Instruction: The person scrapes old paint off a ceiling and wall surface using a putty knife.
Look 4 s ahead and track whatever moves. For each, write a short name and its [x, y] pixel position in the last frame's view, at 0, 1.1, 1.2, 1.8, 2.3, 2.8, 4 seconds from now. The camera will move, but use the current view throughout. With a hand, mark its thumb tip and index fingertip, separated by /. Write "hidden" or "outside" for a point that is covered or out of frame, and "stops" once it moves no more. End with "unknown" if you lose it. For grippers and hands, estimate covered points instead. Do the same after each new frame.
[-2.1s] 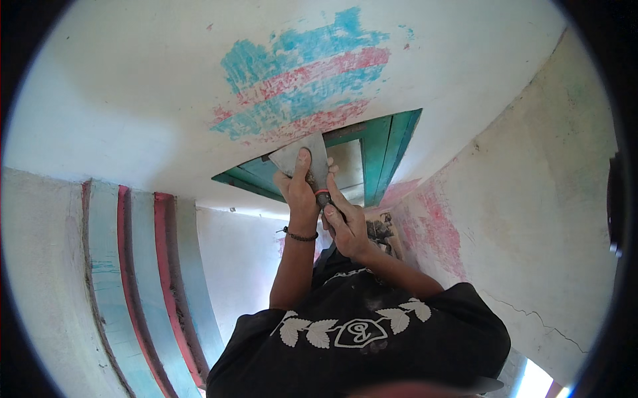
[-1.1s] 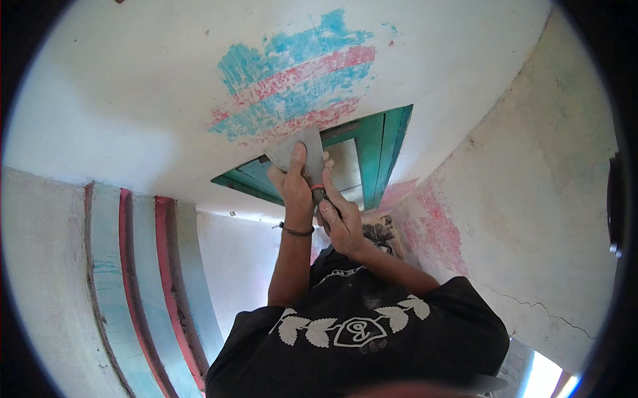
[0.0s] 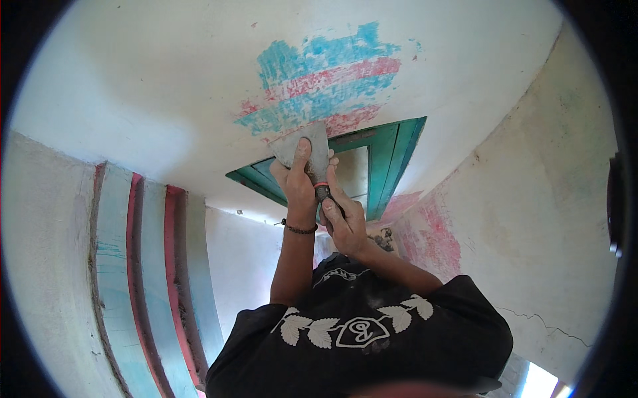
putty knife with black and orange handle: [315, 169] [310, 181] [307, 171] [307, 185] [360, 182] [376, 162] [311, 181]
left hand: [302, 142]/[310, 142] [292, 152]/[303, 151] [290, 141]/[299, 139] [293, 157]/[299, 155] [317, 174]/[323, 162] [333, 181]/[345, 167] [291, 151]/[309, 150]
right hand: [329, 204]/[331, 168] [327, 210]/[323, 178] [325, 203]/[322, 168] [321, 214]/[321, 182] [370, 212]/[374, 185] [380, 193]/[385, 174] [323, 221]/[328, 183]

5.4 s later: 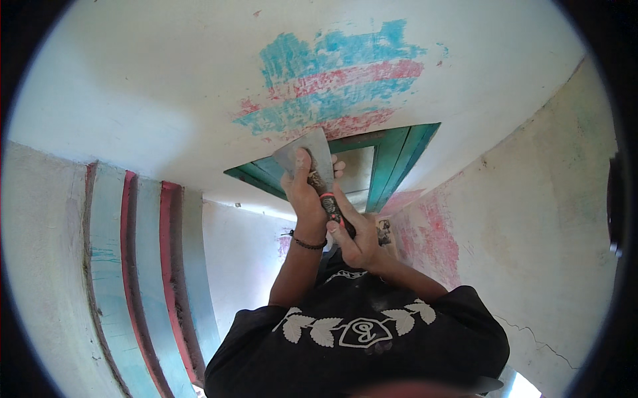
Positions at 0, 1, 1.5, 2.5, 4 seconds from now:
left hand: [298, 148]/[318, 149] [292, 141]/[314, 136] [297, 141]/[316, 138] [292, 140]/[311, 136] [295, 149]/[314, 145]

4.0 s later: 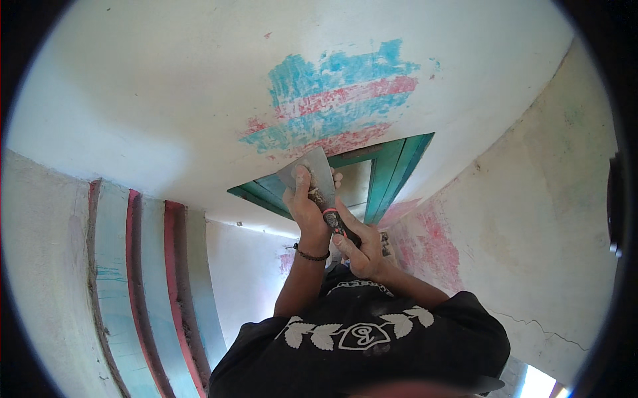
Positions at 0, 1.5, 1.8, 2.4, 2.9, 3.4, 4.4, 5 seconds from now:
putty knife with black and orange handle: [323, 201] [321, 201] [318, 202] [315, 201] [309, 191] [315, 185] [406, 214] [357, 156]
left hand: [298, 164]/[315, 160] [295, 166]/[312, 160] [291, 168]/[309, 161] [288, 169]/[305, 163] [278, 158]/[297, 151] [284, 155]/[303, 147] [377, 209]/[382, 209] [343, 180]/[345, 159]
right hand: [338, 237]/[337, 198] [337, 238]/[334, 201] [335, 237]/[333, 198] [333, 239]/[329, 201] [330, 231]/[326, 192] [340, 224]/[333, 185] [424, 232]/[429, 216] [398, 170]/[393, 152]

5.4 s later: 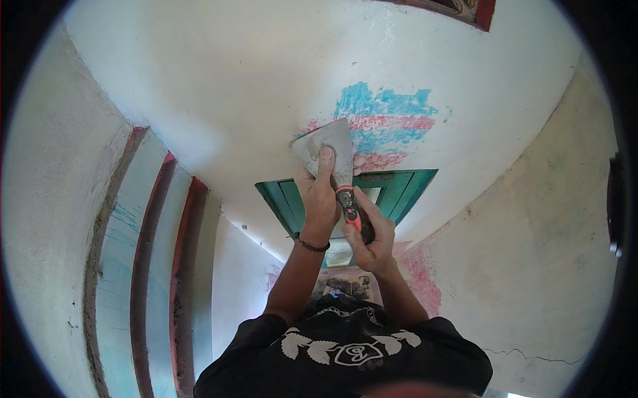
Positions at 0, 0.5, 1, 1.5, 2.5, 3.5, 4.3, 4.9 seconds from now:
putty knife with black and orange handle: [340, 180] [332, 184] [323, 180] [317, 184] [316, 189] [313, 186] [319, 175] [324, 191]
left hand: [323, 149]/[334, 142] [316, 147]/[326, 140] [306, 144]/[317, 136] [301, 146]/[312, 138] [294, 147]/[311, 140] [290, 146]/[305, 137] [298, 131]/[309, 124] [302, 148]/[319, 139]
right hand: [346, 225]/[357, 190] [338, 233]/[351, 190] [332, 232]/[340, 188] [330, 232]/[334, 191] [329, 233]/[336, 192] [326, 229]/[331, 188] [335, 226]/[332, 186] [340, 230]/[340, 189]

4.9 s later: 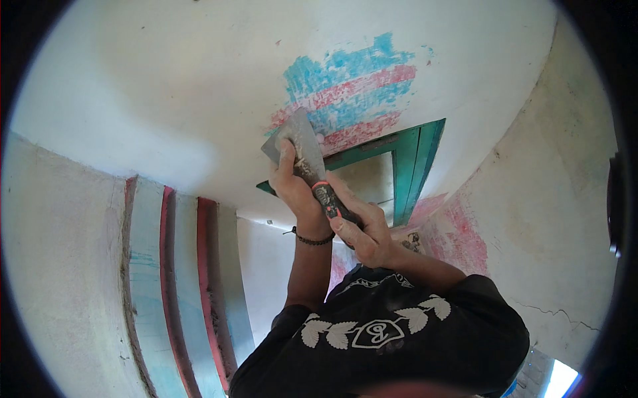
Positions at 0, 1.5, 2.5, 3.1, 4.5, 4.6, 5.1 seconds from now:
putty knife with black and orange handle: [314, 177] [317, 168] [298, 148] [309, 176] [297, 166] [301, 180] [295, 169]
left hand: [278, 140]/[296, 123] [281, 126]/[299, 114] [257, 116]/[272, 101] [272, 137]/[288, 123] [260, 135]/[277, 118] [264, 144]/[279, 127] [257, 136]/[269, 119]
right hand: [338, 216]/[332, 170] [339, 200]/[330, 153] [326, 199]/[317, 151] [332, 212]/[326, 163] [322, 212]/[314, 160] [327, 220]/[321, 169] [324, 212]/[315, 162]

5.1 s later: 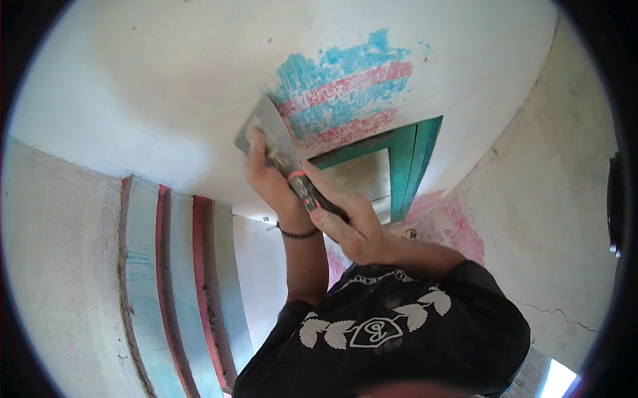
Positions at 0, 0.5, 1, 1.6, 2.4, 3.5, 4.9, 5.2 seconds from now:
putty knife with black and orange handle: [290, 169] [284, 165] [288, 170] [289, 161] [294, 163] [298, 155] [299, 151] [300, 172]
left hand: [252, 136]/[264, 118] [247, 132]/[265, 115] [246, 137]/[265, 119] [246, 128]/[270, 113] [258, 132]/[278, 119] [254, 123]/[277, 111] [255, 117]/[279, 102] [262, 132]/[283, 118]
right hand: [318, 213]/[310, 162] [317, 213]/[305, 166] [313, 219]/[302, 174] [319, 210]/[307, 161] [324, 212]/[313, 160] [328, 202]/[316, 151] [328, 204]/[314, 148] [324, 224]/[309, 166]

